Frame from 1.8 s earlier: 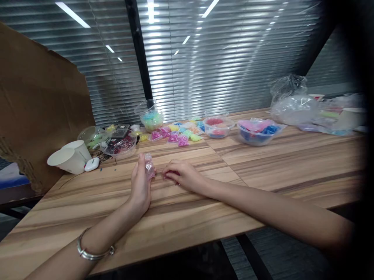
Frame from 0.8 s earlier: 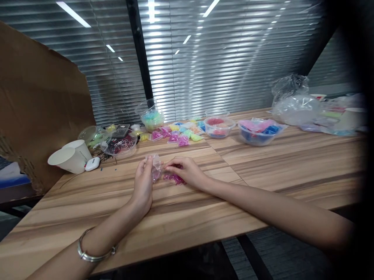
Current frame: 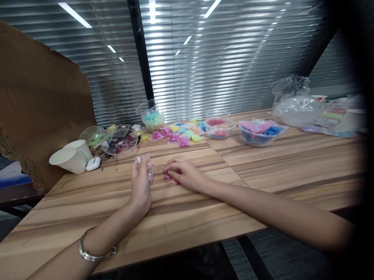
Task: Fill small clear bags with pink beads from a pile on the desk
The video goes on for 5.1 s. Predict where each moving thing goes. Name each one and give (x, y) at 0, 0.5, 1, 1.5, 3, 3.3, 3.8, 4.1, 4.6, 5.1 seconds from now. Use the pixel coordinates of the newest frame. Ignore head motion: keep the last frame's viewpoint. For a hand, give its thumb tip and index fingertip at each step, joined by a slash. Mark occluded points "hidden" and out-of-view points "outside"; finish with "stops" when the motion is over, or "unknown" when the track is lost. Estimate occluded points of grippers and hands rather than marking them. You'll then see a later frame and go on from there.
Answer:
small clear zip bag: (148, 168) (145, 167) (143, 166) (152, 162) (157, 165) (146, 161) (146, 162) (147, 162) stops
pile of pink beads: (171, 179) (180, 172) (180, 172) (173, 175) (173, 178) (172, 179) (170, 182) (169, 183) (170, 182) (171, 180)
left hand: (146, 157)/(147, 157) (141, 157)/(143, 158) (139, 156)/(141, 158) (152, 150)/(154, 151) (156, 151)/(167, 157) (140, 149)/(151, 154) (140, 150)/(150, 153) (140, 150)/(150, 154) (140, 150)/(151, 153) (148, 151)/(149, 152)
right hand: (169, 171)/(164, 173) (166, 208)/(153, 210) (165, 211)/(152, 207) (167, 179)/(168, 161) (165, 186)/(164, 154) (166, 185)/(155, 181) (166, 188)/(157, 185) (169, 181)/(162, 184) (167, 187)/(161, 190) (169, 182)/(165, 180)

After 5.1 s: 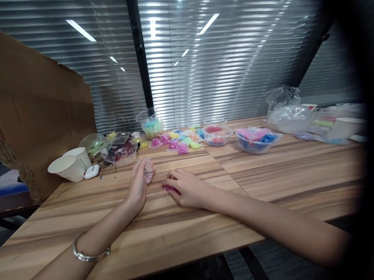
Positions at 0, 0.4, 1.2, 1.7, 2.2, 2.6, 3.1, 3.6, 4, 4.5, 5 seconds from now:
small clear zip bag: (148, 171) (149, 171) (152, 171) (165, 171) (163, 171) (163, 170) (151, 169) (154, 169) (158, 169) (163, 174) (163, 173)
pile of pink beads: (171, 188) (172, 187) (177, 188) (177, 188) (177, 188) (177, 188) (177, 188) (173, 186) (181, 185) stops
left hand: (147, 159)/(148, 160) (148, 159)/(150, 163) (152, 159)/(156, 162) (170, 173)/(167, 165) (170, 172)/(168, 166) (170, 172)/(168, 166) (152, 159)/(154, 159) (157, 161)/(157, 162) (164, 166)/(162, 163) (172, 175)/(168, 166) (172, 174)/(169, 167)
right hand: (169, 190)/(164, 188) (169, 182)/(165, 183) (172, 167)/(169, 166) (174, 164)/(170, 163) (172, 168)/(170, 167) (172, 168)/(169, 166) (169, 175)/(163, 168) (168, 191)/(162, 189) (171, 177)/(166, 177) (173, 169)/(167, 167) (172, 169)/(170, 169)

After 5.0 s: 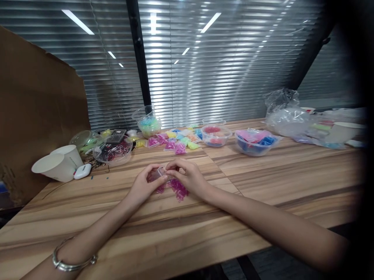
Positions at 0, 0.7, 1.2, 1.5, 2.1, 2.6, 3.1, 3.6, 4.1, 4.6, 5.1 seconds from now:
small clear zip bag: (158, 175) (158, 174) (157, 172) (151, 173) (149, 172) stops
left hand: (167, 176)/(165, 168) (168, 176)/(165, 168) (166, 173)/(165, 166) (154, 163)/(157, 162) (148, 160)/(150, 161) (149, 160)/(151, 161) (149, 161)/(151, 162) (150, 161)/(151, 162) (150, 161)/(151, 163) (146, 162)/(150, 163) (142, 161)/(148, 163)
right hand: (168, 171)/(165, 171) (167, 172)/(167, 172) (172, 169)/(161, 168) (163, 192)/(156, 183) (167, 270)/(140, 258) (164, 227)/(154, 243) (166, 193)/(160, 197) (162, 203)/(149, 201) (167, 195)/(160, 197) (159, 209)/(147, 208) (157, 233)/(142, 210)

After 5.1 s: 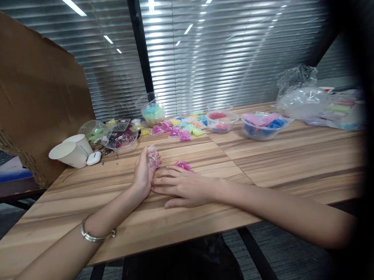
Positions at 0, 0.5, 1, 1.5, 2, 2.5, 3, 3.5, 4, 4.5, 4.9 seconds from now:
small clear zip bag: (153, 157) (153, 157) (154, 157) (154, 158) (154, 159) (157, 159) (162, 160) (167, 160) stops
left hand: (148, 147)/(154, 149) (148, 147)/(154, 149) (149, 147)/(154, 149) (150, 148)/(154, 150) (151, 148)/(155, 150) (153, 149)/(157, 149) (167, 153)/(167, 152) (176, 159)/(172, 153) stops
right hand: (166, 208)/(152, 190) (165, 199)/(163, 193) (168, 217)/(154, 220) (170, 182)/(165, 183) (173, 173)/(169, 176) (172, 163)/(168, 164) (177, 151)/(176, 147) (176, 152)/(174, 147) stops

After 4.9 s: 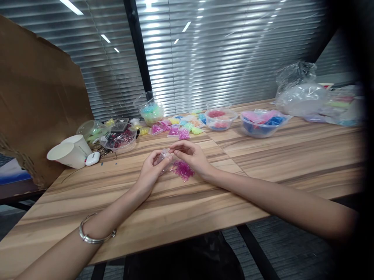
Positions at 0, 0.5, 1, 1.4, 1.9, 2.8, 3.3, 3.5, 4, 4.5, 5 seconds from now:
small clear zip bag: (165, 159) (165, 160) (151, 159) (153, 158) (154, 158) (152, 158) (154, 158) (153, 156) (152, 155) (154, 157) (156, 156)
left hand: (173, 156)/(170, 152) (172, 156)/(170, 153) (148, 146)/(152, 149) (148, 147)/(154, 148) (150, 147)/(155, 148) (145, 145)/(156, 150) (161, 154)/(159, 151) (155, 150)/(160, 149) (165, 160)/(163, 151) (158, 150)/(164, 149) (168, 169)/(167, 157)
right hand: (174, 152)/(171, 148) (172, 155)/(169, 149) (174, 156)/(168, 149) (174, 177)/(163, 175) (182, 177)/(172, 179) (174, 165)/(169, 164) (175, 158)/(171, 159) (174, 158)/(172, 158) (174, 152)/(172, 152) stops

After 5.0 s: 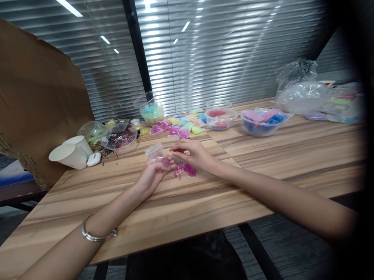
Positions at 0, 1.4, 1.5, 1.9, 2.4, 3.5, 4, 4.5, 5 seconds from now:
small clear zip bag: (157, 156) (159, 155) (159, 155) (163, 152) (164, 153) (168, 159) stops
left hand: (169, 169)/(168, 157) (175, 162)/(168, 150) (175, 162)/(166, 149) (173, 159)/(163, 149) (152, 145)/(164, 146) (178, 164)/(171, 149) (175, 158)/(170, 149) (177, 160)/(173, 149) (178, 161)/(175, 150)
right hand: (175, 153)/(170, 152) (172, 159)/(171, 162) (172, 158)/(172, 163) (175, 154)/(177, 158) (175, 153)/(178, 159) (176, 150)/(169, 145) (175, 153)/(167, 151) (174, 153)/(170, 150) (174, 154)/(169, 153)

